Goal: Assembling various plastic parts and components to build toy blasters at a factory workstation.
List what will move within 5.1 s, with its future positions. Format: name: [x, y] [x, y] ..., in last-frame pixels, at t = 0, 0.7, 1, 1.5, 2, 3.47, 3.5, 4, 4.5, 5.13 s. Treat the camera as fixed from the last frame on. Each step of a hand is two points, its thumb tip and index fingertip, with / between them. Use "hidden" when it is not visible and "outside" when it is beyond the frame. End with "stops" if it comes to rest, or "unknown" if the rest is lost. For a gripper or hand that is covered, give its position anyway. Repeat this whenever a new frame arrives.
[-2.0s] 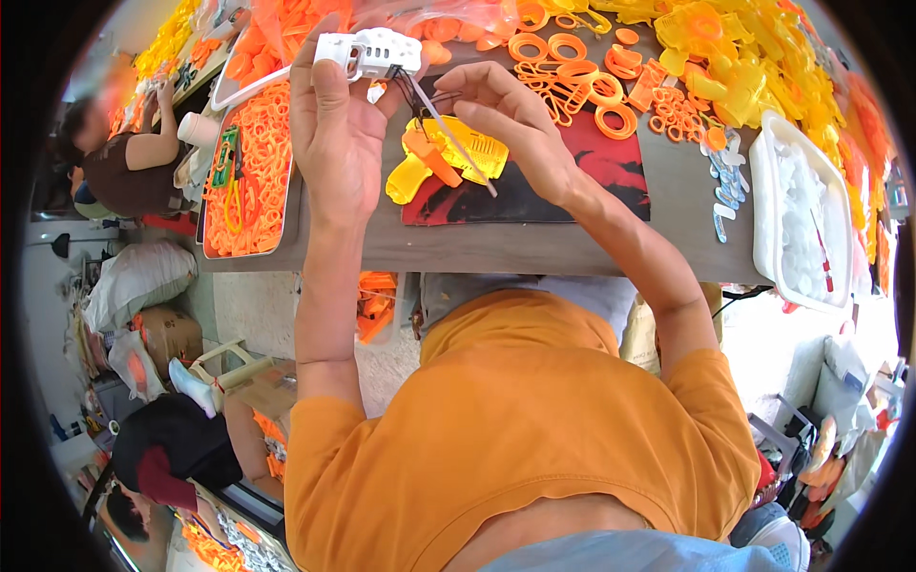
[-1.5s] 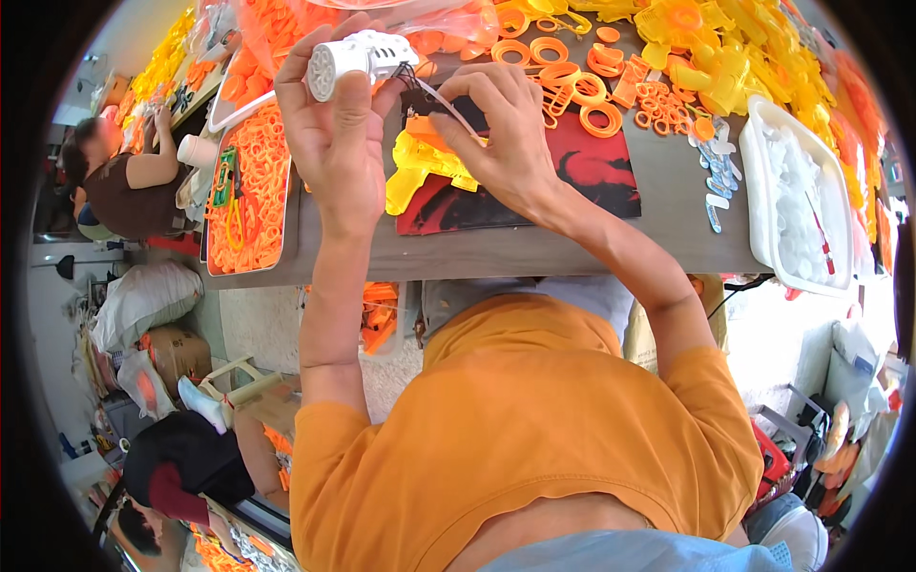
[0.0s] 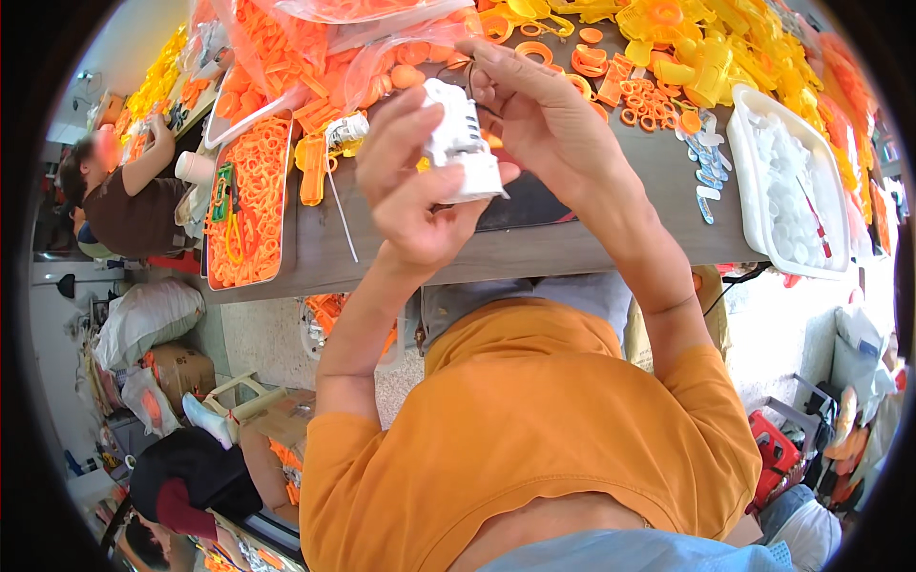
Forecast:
white motor mechanism with wires: [458, 140] [497, 183] [529, 194] [689, 146] [521, 186] [509, 191] [509, 191] [509, 191] [504, 151] [495, 156]
orange battery compartment: hidden hidden hidden [612, 159] [578, 140] [578, 140] [578, 140] [571, 146] [566, 126] [556, 117]
yellow blaster shell half: [415, 161] [415, 161] [415, 161] [435, 165] [438, 148] [441, 156] [443, 152] [449, 138] [458, 131] [458, 122]
left hand: [514, 170]/[450, 160] [505, 206]/[498, 226] [520, 233]/[513, 248] [418, 148]/[415, 120] [444, 152]/[429, 130] [425, 159]/[419, 130] [418, 153]/[408, 123] [456, 156]/[445, 157] [473, 145]/[455, 130] [463, 168]/[475, 152]
right hand: [494, 53]/[470, 48] [485, 106]/[457, 87] [498, 126]/[472, 123] [692, 61]/[679, 77] [479, 160]/[483, 161] [467, 167]/[485, 159] [465, 166]/[484, 158] [598, 155]/[599, 123] [586, 131]/[585, 104] [581, 137]/[583, 121]

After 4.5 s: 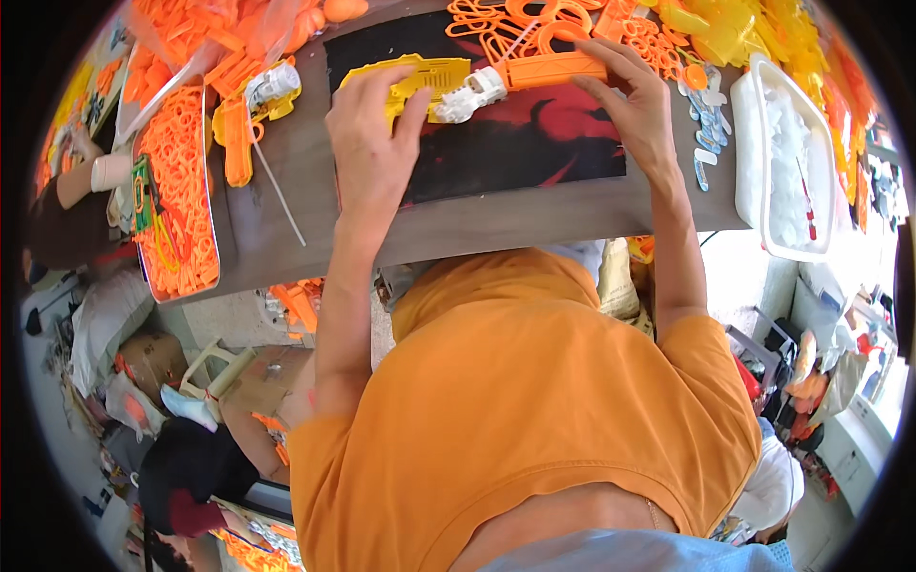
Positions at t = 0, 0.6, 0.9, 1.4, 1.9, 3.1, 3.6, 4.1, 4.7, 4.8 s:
white motor mechanism with wires: [471, 96] [471, 121] [471, 121] [471, 121] [471, 121] [439, 82] [437, 85] [455, 82] [450, 86] [450, 88]
orange battery compartment: [554, 70] [548, 64] [541, 62] [526, 60] [382, 110] [368, 81] stops
yellow blaster shell half: [415, 80] [414, 68] [407, 58] [397, 84] stops
left hand: [434, 95]/[409, 76] [422, 125]/[439, 107] [454, 67]/[449, 47] [455, 61]/[443, 49] [379, 94]/[375, 60] [382, 85]/[367, 70] [385, 91]/[378, 71] [385, 92]/[378, 72] [384, 97]/[380, 78] [385, 99]/[383, 80]
right hand: [577, 77]/[579, 44] [575, 89]/[582, 72] [569, 89]/[576, 73] [545, 87]/[551, 78] [468, 62]/[474, 15] [443, 70]/[445, 55] [413, 51]/[401, 41] [412, 52]/[398, 45] [463, 104]/[453, 62] [478, 109]/[469, 62]

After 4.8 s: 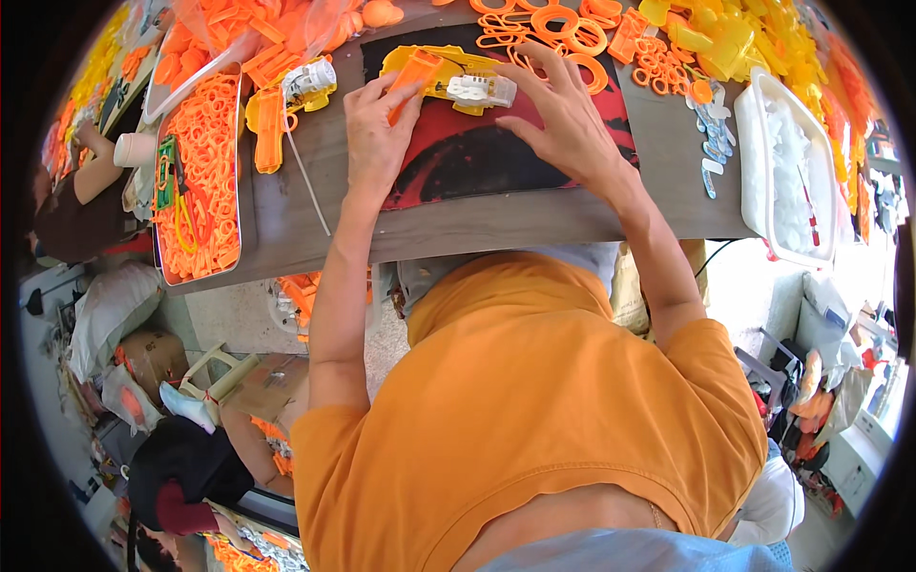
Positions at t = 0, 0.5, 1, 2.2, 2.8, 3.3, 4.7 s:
white motor mechanism with wires: [481, 92] [479, 93] [484, 69] [457, 58] [456, 69] [465, 67] [465, 74]
orange battery compartment: [409, 83] [422, 104] [433, 103] [440, 94] stops
left hand: [417, 100]/[416, 81] [413, 105]/[406, 96] [434, 96]/[433, 85] [454, 79]/[457, 37] [454, 104]/[458, 71] [460, 88]/[456, 83] [447, 80]/[441, 73]
right hand: [505, 113]/[499, 68] [507, 97]/[485, 72] [509, 67]/[500, 85] [499, 92]/[506, 74] [473, 61]/[474, 57] [479, 63]/[473, 58] [476, 77]/[472, 63]

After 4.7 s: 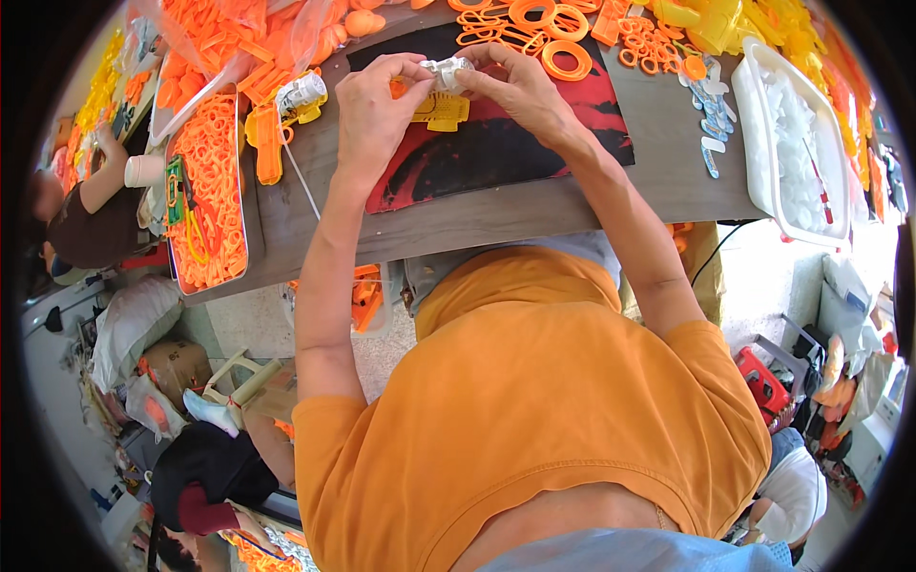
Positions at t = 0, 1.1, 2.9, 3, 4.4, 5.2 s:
white motor mechanism with wires: [448, 74] [439, 76] [400, 73] [400, 73] [407, 57] [428, 62]
orange battery compartment: [396, 90] [396, 90] [396, 90] [396, 90] [393, 160] [395, 158]
yellow blaster shell half: [435, 109] [435, 109] [432, 95] [433, 95] [438, 88] [429, 97]
left hand: [430, 83]/[424, 76] [430, 90]/[424, 49] [422, 88]/[401, 63] [421, 88]/[401, 63] [413, 77]/[401, 40] [411, 83]/[423, 48]
right hand: [457, 76]/[454, 63] [455, 70]/[453, 63] [448, 99]/[453, 88] [447, 101]/[452, 89] [457, 106]/[445, 42] [443, 106]/[445, 36]

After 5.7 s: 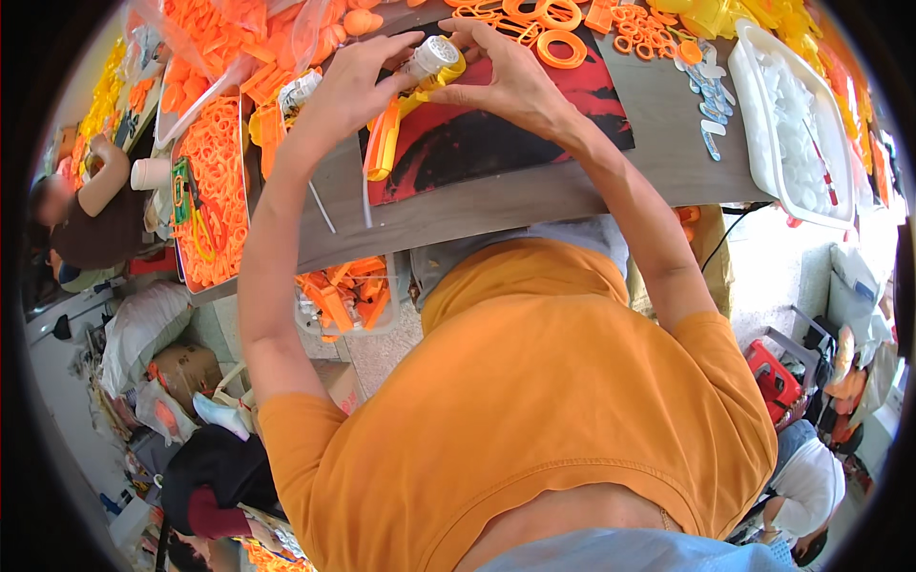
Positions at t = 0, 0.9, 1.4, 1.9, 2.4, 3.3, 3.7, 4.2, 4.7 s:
white motor mechanism with wires: [431, 59] [452, 87] [450, 88] [462, 90] [466, 71] [472, 69] [463, 71] [459, 70] [455, 71]
orange battery compartment: [382, 136] [407, 147] [399, 109] [410, 111] [421, 113] [427, 90] [429, 97] [432, 105] [407, 93]
yellow blaster shell half: [418, 89] [433, 110] [420, 93] [439, 98] [445, 83] [459, 89] [462, 90] [440, 79] [427, 80]
left hand: [413, 78]/[420, 45] [420, 93]/[411, 79] [445, 134]/[450, 111] [437, 115]/[444, 88] [443, 105]/[428, 85] [447, 71]/[444, 66] [450, 73]/[445, 67] [455, 88]/[450, 70] [450, 111]/[459, 84]
right hand: [433, 100]/[438, 27] [478, 123]/[451, 83] [463, 106]/[458, 80] [544, 62]/[556, 46] [630, 41]/[644, 36] [485, 83]/[475, 53] [490, 81]/[468, 62] [494, 93]/[467, 67] [475, 90]/[468, 70]

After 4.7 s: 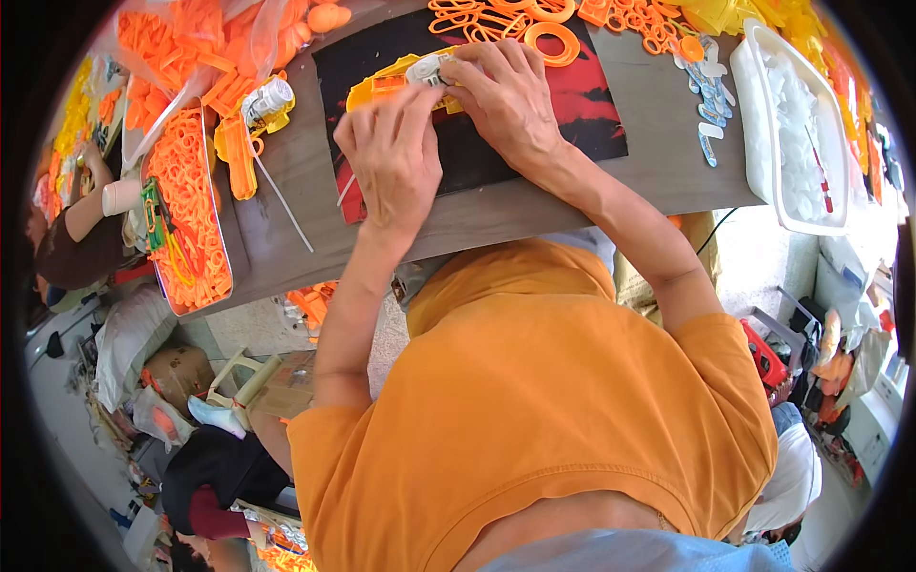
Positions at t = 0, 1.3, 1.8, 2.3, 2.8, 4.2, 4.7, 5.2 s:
white motor mechanism with wires: [431, 70] [449, 80] [444, 79] [444, 78] [441, 78] [285, 125] stops
orange battery compartment: [378, 97] [410, 148] [408, 156] [408, 153] [403, 151] [263, 175] [267, 194] [267, 194]
yellow blaster shell half: [399, 83] [411, 101] [404, 101] [407, 97] [406, 98] [262, 147] [260, 169] [260, 169]
small orange trigger ring: hidden [424, 122] [423, 119] [424, 119] [421, 122] [284, 174] stops
yellow blaster shell half: hidden hidden hidden hidden hidden outside outside [403, 156]
left hand: [426, 116]/[436, 88] [415, 112]/[395, 100] [419, 105]/[388, 97] [417, 102]/[386, 95] [412, 98]/[383, 88] [308, 189]/[270, 150] [305, 249]/[298, 231] [308, 315]/[300, 309]
right hand: [454, 90]/[445, 69] [443, 146]/[436, 131] [461, 147]/[429, 128] [451, 149]/[421, 130] [456, 155]/[427, 133] outside outside [440, 206]/[393, 153]

